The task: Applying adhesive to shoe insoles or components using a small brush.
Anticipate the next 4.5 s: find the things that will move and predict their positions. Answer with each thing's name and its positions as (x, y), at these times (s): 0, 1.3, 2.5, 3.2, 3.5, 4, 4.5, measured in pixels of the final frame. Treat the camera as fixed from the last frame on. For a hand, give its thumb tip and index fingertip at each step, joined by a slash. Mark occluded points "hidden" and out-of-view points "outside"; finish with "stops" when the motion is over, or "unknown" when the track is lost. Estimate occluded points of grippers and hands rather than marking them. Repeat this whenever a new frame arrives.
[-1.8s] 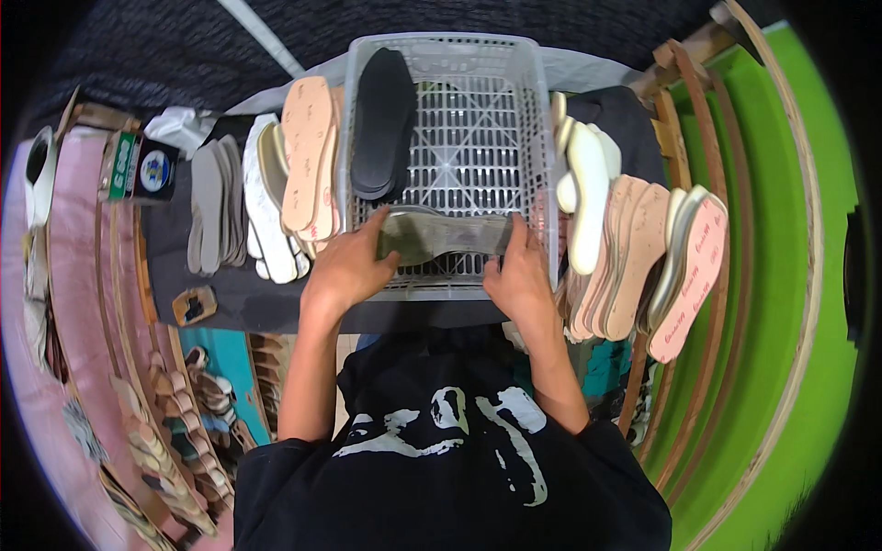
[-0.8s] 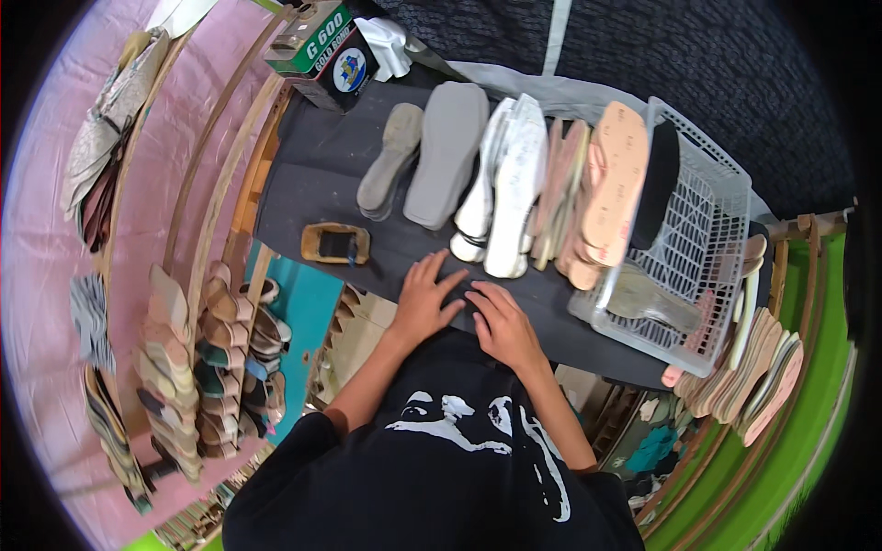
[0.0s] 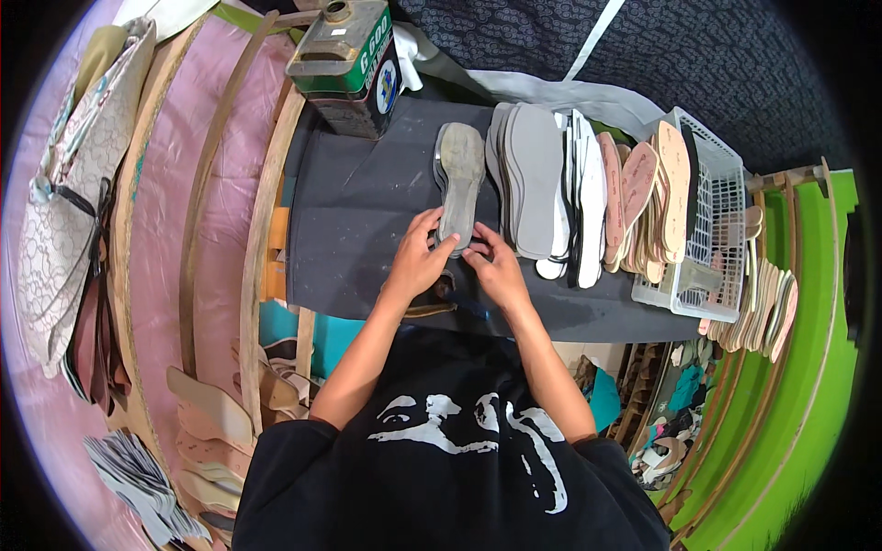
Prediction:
glue-stained olive-gray insole: (460, 186) (597, 312) (534, 322) (534, 322) (531, 314) stops
blue-handled glue brush: (444, 287) (444, 287) (454, 293) (566, 321) (558, 309) (571, 307) (611, 317)
left hand: (454, 237)/(440, 207) (503, 344)/(506, 300) (416, 315)/(386, 266) (423, 320)/(421, 297) (477, 329)/(462, 302) (475, 302)/(468, 297) (477, 305)/(469, 306)
right hand: (466, 251)/(476, 225) (657, 320)/(643, 298) (453, 301)/(455, 286) (558, 315)/(563, 318) (556, 303)/(567, 306) (565, 300)/(574, 301) (607, 306)/(614, 310)

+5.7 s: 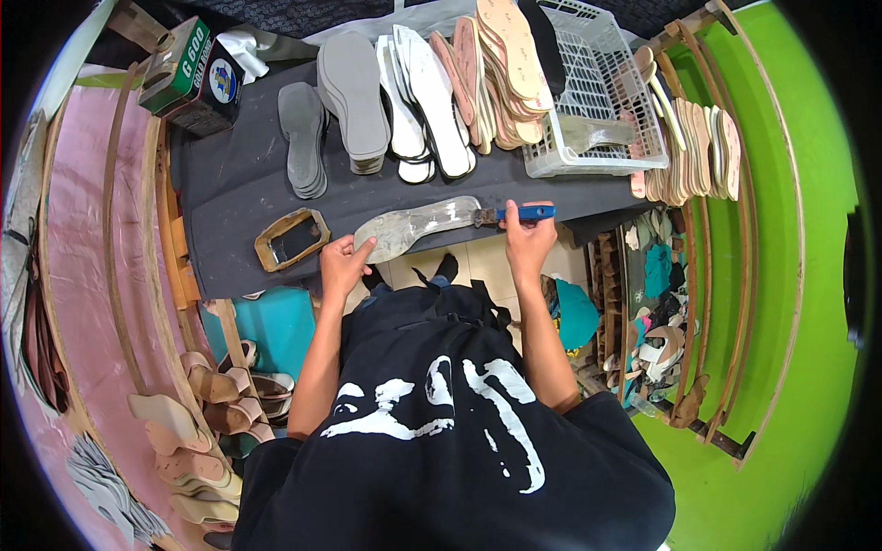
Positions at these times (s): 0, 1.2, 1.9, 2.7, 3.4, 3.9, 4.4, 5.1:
glue-stained olive-gray insole: (419, 222) (424, 222) (428, 220) (436, 215) (432, 216) stops
blue-handled glue brush: (515, 214) (512, 198) (476, 193) (374, 227) (380, 231) (385, 228) (381, 249) (417, 239)
left hand: (372, 239)/(358, 260) (367, 235)/(373, 244) (364, 230)/(382, 233) (368, 235)/(383, 227) (351, 224)/(379, 231) (352, 223)/(378, 229) (356, 225)/(378, 231) (367, 232)/(383, 238)
right hand: (510, 202)/(521, 210) (497, 189)/(511, 192) (458, 183)/(474, 186) (368, 223)/(376, 216) (371, 226)/(385, 222) (375, 229)/(387, 222) (374, 248)/(383, 241) (400, 241)/(417, 238)

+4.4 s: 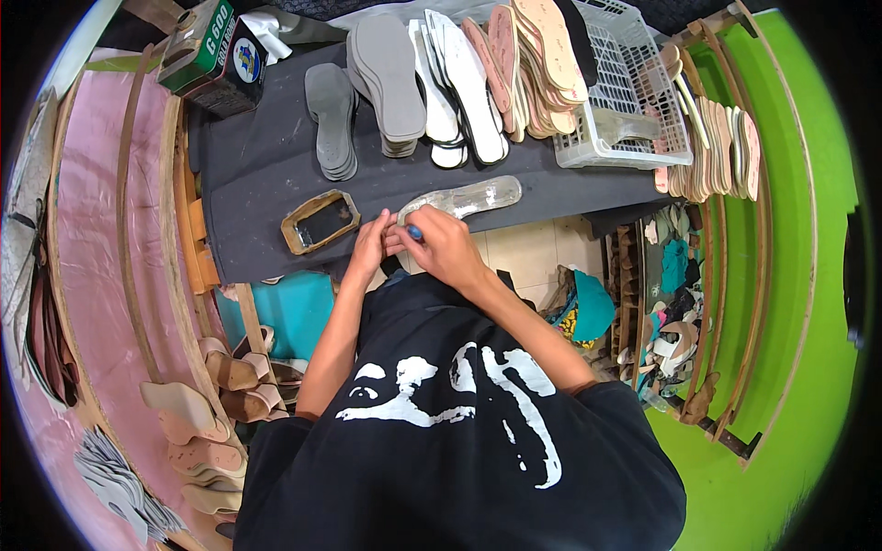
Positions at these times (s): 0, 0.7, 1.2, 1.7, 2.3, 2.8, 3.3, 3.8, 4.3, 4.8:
blue-handled glue brush: (413, 233) (449, 224) (553, 194) (425, 225) (465, 216) (478, 216) (480, 216) (476, 206) (433, 237) (460, 206)
right hand: (406, 232)/(416, 225) (432, 226)/(449, 223) (546, 180)/(556, 186) (435, 223)/(437, 212) (481, 213)/(477, 204) (466, 213)/(469, 208) (464, 217)/(474, 214) (464, 202)/(477, 199) (446, 235)/(439, 224) (457, 200)/(465, 197)

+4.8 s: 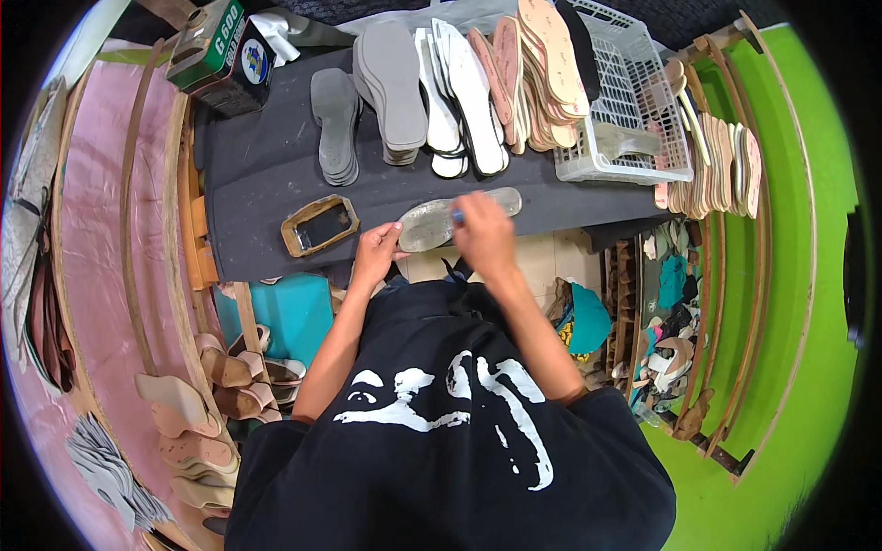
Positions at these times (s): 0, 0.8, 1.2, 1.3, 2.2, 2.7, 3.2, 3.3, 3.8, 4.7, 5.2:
glue-stained olive-gray insole: (452, 218) (453, 217) (461, 212) (456, 216) (468, 211) (468, 211) (462, 213) (468, 212) (628, 163) (631, 136) (614, 143)
blue-handled glue brush: (458, 216) (472, 181) (436, 225) (468, 217) (394, 197) (349, 212) stops
left hand: (398, 222)/(411, 228) (399, 220)/(411, 224) (394, 219)/(409, 226) (396, 218)/(411, 227) (349, 250)/(356, 238) (324, 259)/(332, 237) (399, 244)/(382, 227) (400, 249)/(382, 230) (534, 202)/(523, 163) (591, 165)/(594, 113) (571, 160)/(571, 120)
right hand: (456, 210)/(464, 208) (456, 177)/(467, 179) (423, 224)/(434, 221) (450, 216)/(461, 217) (396, 193)/(397, 186) (399, 207)/(404, 186) (507, 225)/(515, 187) (511, 227)/(521, 187) (663, 202)/(686, 176) (646, 169)/(652, 135) (642, 166)/(647, 135)

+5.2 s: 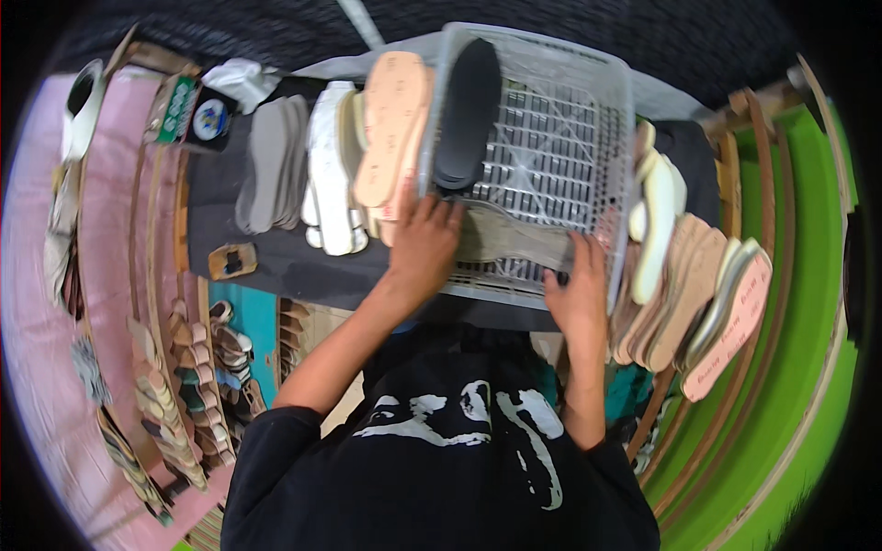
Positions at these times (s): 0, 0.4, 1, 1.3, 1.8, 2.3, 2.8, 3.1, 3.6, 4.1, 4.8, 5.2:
dark gray insole: (248, 186) (248, 186) (248, 186) (248, 186) (254, 179) (229, 187) (201, 209) (305, 275) (309, 278) (268, 286) stops
blue-handled glue brush: (234, 258) (234, 258) (234, 258) (234, 258) (234, 258) (234, 258) (234, 258) (234, 258) (234, 258) (234, 258) (244, 268) (250, 272)
left hand: (447, 249)/(456, 203) (369, 283)/(368, 255) (284, 314)/(287, 292) (235, 243)/(230, 220) (259, 212)/(265, 195) (245, 213)/(253, 196) (215, 271)/(206, 218) (256, 313)/(264, 290) (289, 282)/(287, 267) (247, 284)/(242, 274) (241, 273)/(224, 243) (237, 273)/(219, 243)
right hand: (554, 273)/(577, 232) (465, 286)/(467, 265) (315, 287)/(312, 264) (278, 248)/(281, 223) (272, 228)/(285, 209) (252, 223)/(262, 212) (271, 258)/(279, 233) (381, 301)/(383, 283) (383, 274)/(381, 265) (308, 277)/(305, 246) (238, 273)/(245, 265) (246, 275)/(253, 270)

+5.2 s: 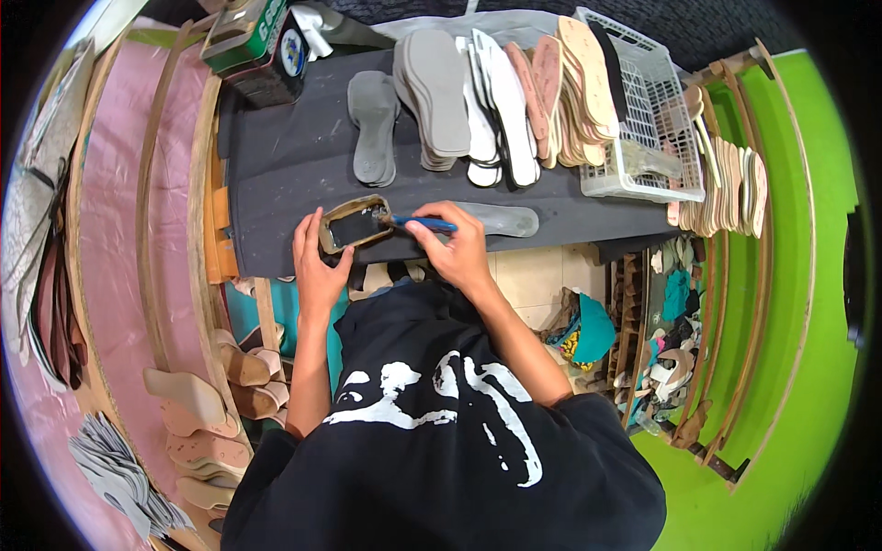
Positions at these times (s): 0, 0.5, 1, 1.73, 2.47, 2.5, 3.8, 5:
dark gray insole: (478, 219) (469, 225) (475, 227) (505, 231) (498, 231) (498, 231) (487, 234) (486, 239)
blue-handled glue brush: (418, 222) (490, 211) (509, 203) (545, 226) (520, 243) (523, 241) (542, 240) (551, 245)
left hand: (348, 247)/(321, 207) (427, 248)/(406, 237) (431, 227)/(425, 234) (456, 237)/(432, 249) (450, 246)/(440, 249) (450, 246)/(440, 250) (430, 251)/(422, 252) (428, 261)/(408, 269)
right hand: (414, 226)/(424, 217) (479, 209)/(487, 208) (495, 200)/(505, 201) (533, 215)/(538, 218) (508, 235)/(516, 232) (512, 233)/(520, 230) (536, 231)/(542, 231) (537, 242)/(548, 240)

